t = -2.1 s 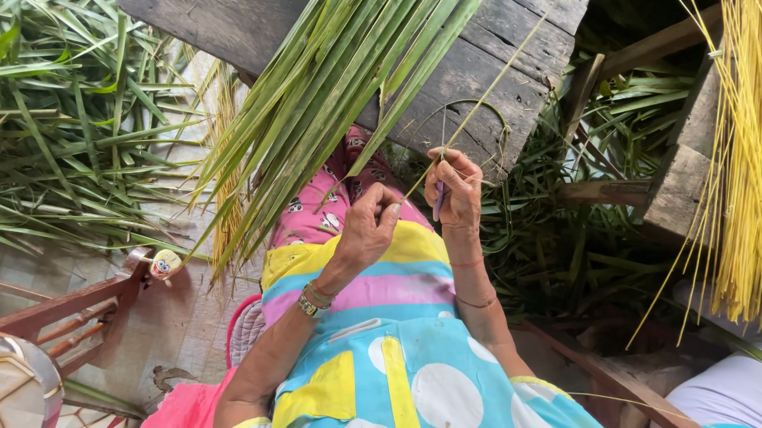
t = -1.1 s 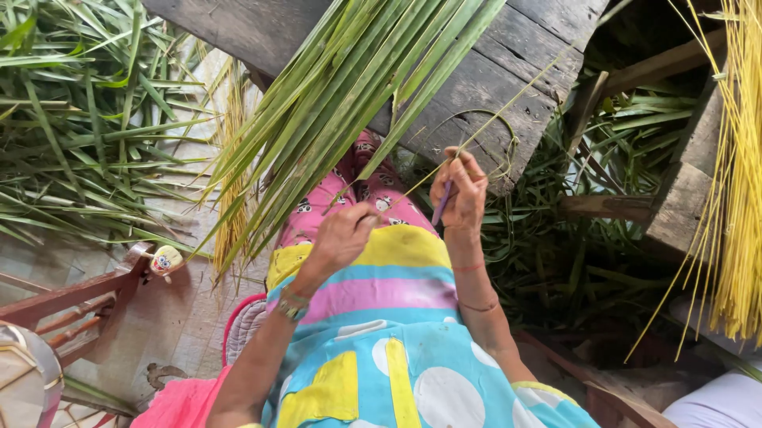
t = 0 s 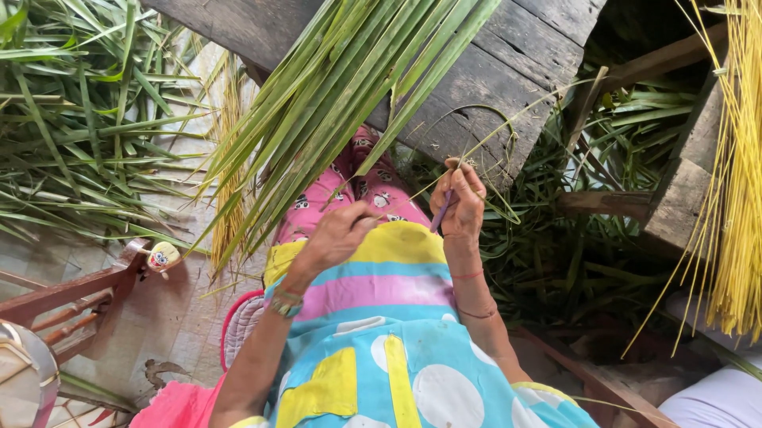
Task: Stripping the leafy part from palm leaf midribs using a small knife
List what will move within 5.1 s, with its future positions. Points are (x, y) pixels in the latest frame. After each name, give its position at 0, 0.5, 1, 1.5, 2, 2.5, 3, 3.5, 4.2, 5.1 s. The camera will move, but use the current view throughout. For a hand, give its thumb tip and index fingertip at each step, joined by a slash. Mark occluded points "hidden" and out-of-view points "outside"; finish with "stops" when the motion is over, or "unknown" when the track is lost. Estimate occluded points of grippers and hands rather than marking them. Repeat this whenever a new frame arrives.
small knife with purple handle: (452, 184) (442, 188) (449, 184) (492, 167) (574, 160) (523, 242) (516, 285) (550, 243) (511, 259) (568, 127)
thin yellow-green palm midrib: (441, 177) (420, 197) (397, 217) (373, 236) (364, 191) (353, 199) (415, 159) (476, 159) (506, 132) (514, 140)
left hand: (377, 221)/(379, 222) (406, 210)/(408, 215) (370, 236)/(371, 244) (352, 249)/(353, 258) (316, 238)/(319, 242) (338, 220)/(338, 223) (364, 221)/(366, 227) (422, 200)/(427, 204) (423, 191)/(426, 194) (382, 212)/(383, 217)
right hand: (457, 171)/(448, 161) (442, 182)/(434, 173) (450, 179)/(441, 171) (496, 159)/(488, 152) (586, 147)/(577, 142) (538, 229)/(522, 247) (509, 284)/(517, 269) (541, 245)/(550, 226) (509, 258)/(510, 252) (568, 109)/(562, 103)

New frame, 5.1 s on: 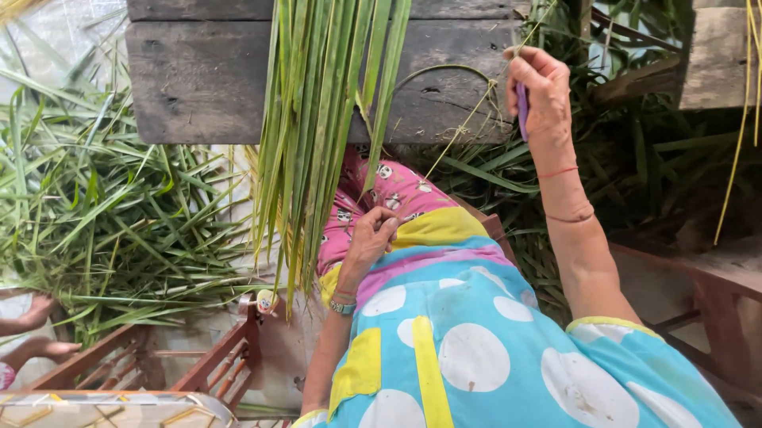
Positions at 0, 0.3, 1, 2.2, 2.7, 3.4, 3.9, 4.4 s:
small knife with purple handle: (519, 77) (431, 150) (411, 174) (408, 191) (405, 193) (404, 194) (409, 185) (411, 186)
thin yellow-green palm midrib: (476, 109) (441, 91) (426, 89) (430, 86) (437, 91) (426, 91) (435, 87) (441, 87)
left hand: (395, 220)/(398, 223) (398, 201)/(403, 201) (399, 202)/(404, 199) (399, 197)/(405, 200) (397, 200)/(402, 207) (400, 201)/(407, 202) stops
right hand: (510, 62)/(504, 56) (426, 143)/(423, 137) (409, 178)/(406, 170) (405, 197)/(405, 188) (404, 197)/(406, 191) (400, 201)/(402, 193) (404, 191)/(403, 187) (408, 193)/(409, 188)

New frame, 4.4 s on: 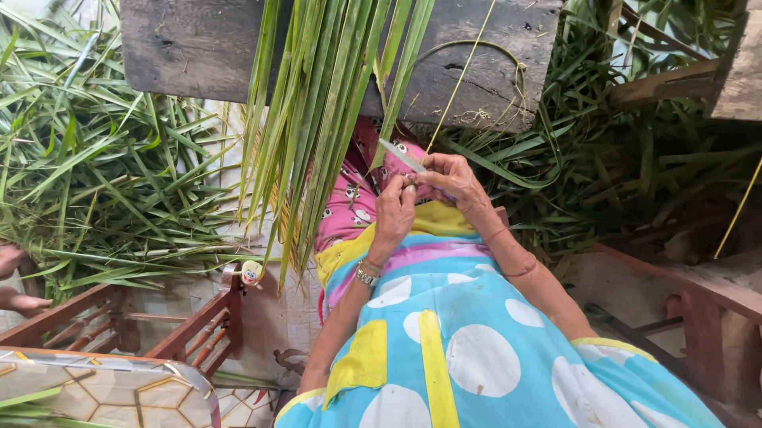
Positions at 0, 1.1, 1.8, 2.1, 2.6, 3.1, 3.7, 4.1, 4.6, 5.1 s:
small knife with purple handle: (421, 170) (412, 188) (418, 178) (433, 152) (453, 128) (460, 127) (425, 176) (449, 141) (467, 121) (423, 169)
thin yellow-green palm midrib: (467, 65) (462, 70) (461, 77) (465, 79) (462, 101) (458, 120) (458, 107) (456, 112) (454, 118) (451, 103)
left hand: (409, 187)/(414, 187) (401, 196)/(403, 196) (401, 203)/(407, 207) (395, 219)/(400, 222) (376, 246)/(384, 251) (375, 239)/(382, 241) (396, 204)/(402, 206) (383, 225)/(387, 226) (368, 236)/(371, 235) (389, 208)/(392, 209)
right hand: (418, 177)/(419, 172) (409, 195)/(410, 187) (415, 186)/(417, 178) (431, 158)/(432, 152) (449, 132)/(446, 125) (456, 130)/(453, 120) (421, 182)/(421, 174) (445, 141)/(444, 133) (461, 118)/(461, 110) (418, 173)/(416, 167)

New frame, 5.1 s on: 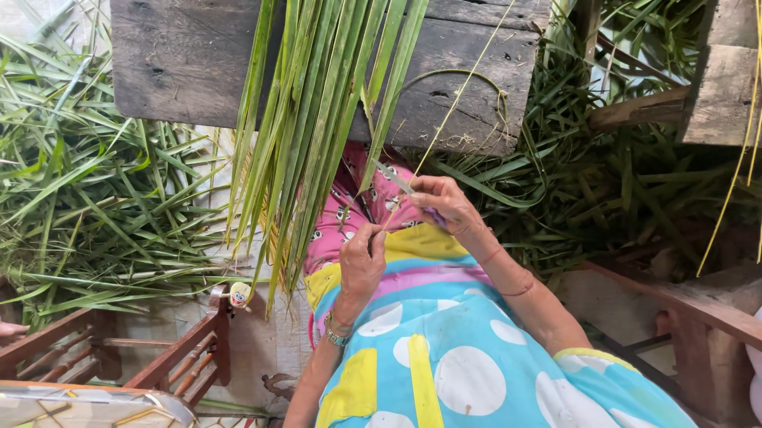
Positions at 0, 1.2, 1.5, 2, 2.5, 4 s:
small knife with purple handle: (413, 194) (456, 138) (437, 161) (424, 191) (464, 155) (468, 136)
thin yellow-green palm midrib: (439, 131) (420, 183) (416, 185) (417, 191) (410, 215) (392, 234)
left hand: (380, 233)/(383, 233) (342, 297)/(342, 304) (376, 247)/(381, 247) (403, 217)/(409, 219) (382, 263)/(389, 267) (349, 296)/(351, 304)
right hand: (408, 198)/(407, 192) (451, 139)/(454, 141) (435, 169)/(430, 156) (424, 199)/(419, 188) (460, 155)/(452, 144) (464, 139)/(453, 129)

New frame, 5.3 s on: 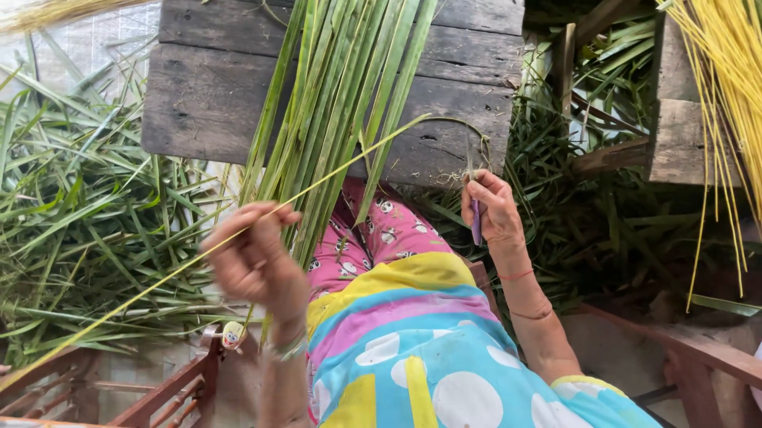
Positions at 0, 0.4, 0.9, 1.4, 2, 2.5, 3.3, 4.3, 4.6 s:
small knife with purple handle: (473, 184) (434, 189) (431, 197) (422, 214) (488, 167) (439, 206) (432, 226) (437, 222) (464, 208)
thin yellow-green palm midrib: (220, 244) (253, 278) (286, 289) (331, 296) (328, 324) (354, 299) (363, 296) (362, 299) (357, 313)
left hand: (263, 214)/(254, 218) (323, 238)/(320, 238) (396, 279)/(397, 270) (400, 231)/(404, 234) (389, 248)/(396, 253) (413, 231)/(423, 236) (419, 234)/(425, 234) (417, 235)/(422, 240) (408, 248)/(415, 256)
right hand: (469, 183)/(466, 177) (430, 184)/(422, 174) (427, 195)/(422, 190) (420, 222)/(417, 212) (489, 152)/(485, 149) (436, 214)/(431, 206) (428, 233)/(425, 222) (437, 230)/(435, 221) (457, 196)/(452, 191)

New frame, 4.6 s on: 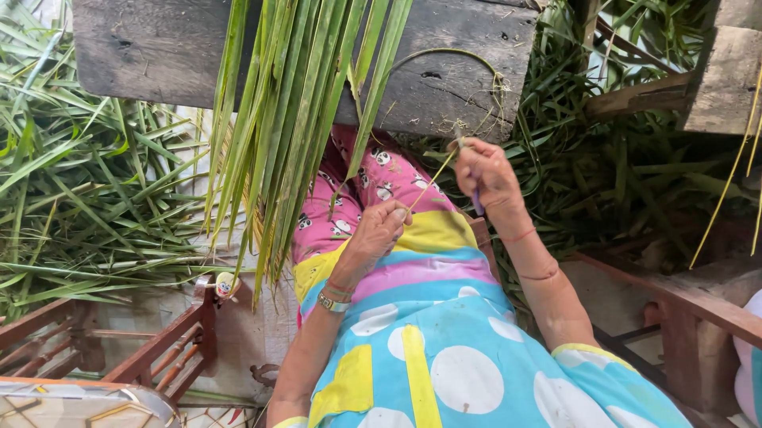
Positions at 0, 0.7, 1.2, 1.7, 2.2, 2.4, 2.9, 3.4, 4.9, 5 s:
small knife with purple handle: (467, 164) (431, 178) (425, 189) (438, 176) (516, 151) (482, 177) (447, 188) (427, 186) (420, 178) (426, 176)
thin yellow-green palm midrib: (348, 279) (346, 282) (348, 269) (344, 284) (293, 314) (240, 334) (132, 325) (86, 375) hidden hidden
left hand: (403, 210)/(410, 219) (401, 205)/(407, 212) (404, 203)/(408, 209) (401, 219)/(405, 227) (350, 239)/(357, 244) (273, 242)/(282, 242) (101, 316)/(100, 307) (53, 369)/(52, 364) (183, 230)/(174, 229) (178, 230)/(167, 225)
right hand: (460, 151)/(453, 144) (431, 185)/(426, 178) (425, 201)/(419, 181) (436, 184)/(430, 176) (513, 121)/(513, 121) (473, 158)/(470, 158) (436, 179)/(435, 177) (418, 179)/(417, 179) (417, 183)/(421, 186) (422, 180)/(418, 179)

